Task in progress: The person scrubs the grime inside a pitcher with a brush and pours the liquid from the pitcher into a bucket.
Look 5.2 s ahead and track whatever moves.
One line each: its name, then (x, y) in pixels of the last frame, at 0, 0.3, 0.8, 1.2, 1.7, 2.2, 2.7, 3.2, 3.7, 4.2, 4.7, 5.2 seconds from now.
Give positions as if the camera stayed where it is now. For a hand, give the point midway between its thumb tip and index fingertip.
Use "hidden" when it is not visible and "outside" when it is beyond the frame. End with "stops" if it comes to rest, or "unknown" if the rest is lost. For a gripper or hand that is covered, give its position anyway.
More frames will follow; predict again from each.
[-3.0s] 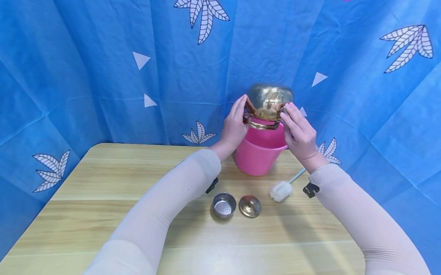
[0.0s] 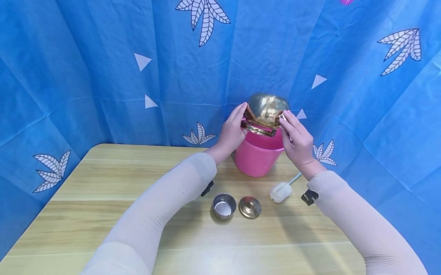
gold metal kettle pitcher: (266, 112) (265, 114) (263, 114) (263, 113) (264, 114) (263, 115) (262, 116) (257, 118) (251, 121) (242, 124) (237, 130) (228, 135)
left hand: (243, 115) (242, 115) (242, 115) (242, 115) (244, 115) (245, 116) (244, 116) (240, 118) (234, 120) (226, 124) (221, 129) (212, 134)
right hand: (279, 122) (278, 121) (279, 120) (278, 119) (279, 119) (279, 120) (277, 120) (273, 123) (267, 125) (259, 128) (254, 133) (245, 137)

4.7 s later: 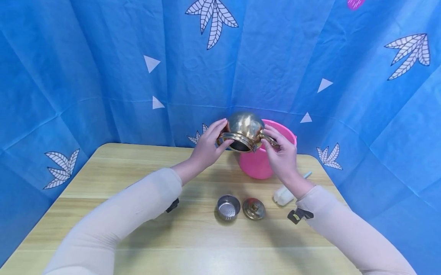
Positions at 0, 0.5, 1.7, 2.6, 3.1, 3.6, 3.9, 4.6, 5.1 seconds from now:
gold metal kettle pitcher: (244, 132) (235, 137) (218, 149) (205, 157) (201, 162) (197, 166) (195, 168) (191, 174) (189, 176)
left hand: (227, 131) (219, 135) (202, 147) (190, 154) (185, 157) (182, 159) (180, 161) (178, 163) (177, 165)
right hand: (260, 135) (252, 139) (233, 149) (221, 154) (215, 157) (212, 161) (210, 162) (207, 165) (206, 167)

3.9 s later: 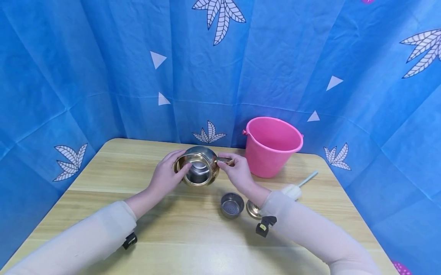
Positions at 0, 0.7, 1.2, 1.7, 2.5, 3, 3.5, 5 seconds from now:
gold metal kettle pitcher: (200, 166) (195, 171) (193, 173) (192, 175) (190, 175) (190, 176) (189, 177) hidden
left hand: (185, 158) (183, 160) (182, 161) (181, 164) (179, 164) (177, 164) (175, 164) unknown
right hand: (215, 160) (211, 163) (210, 165) (209, 167) stops

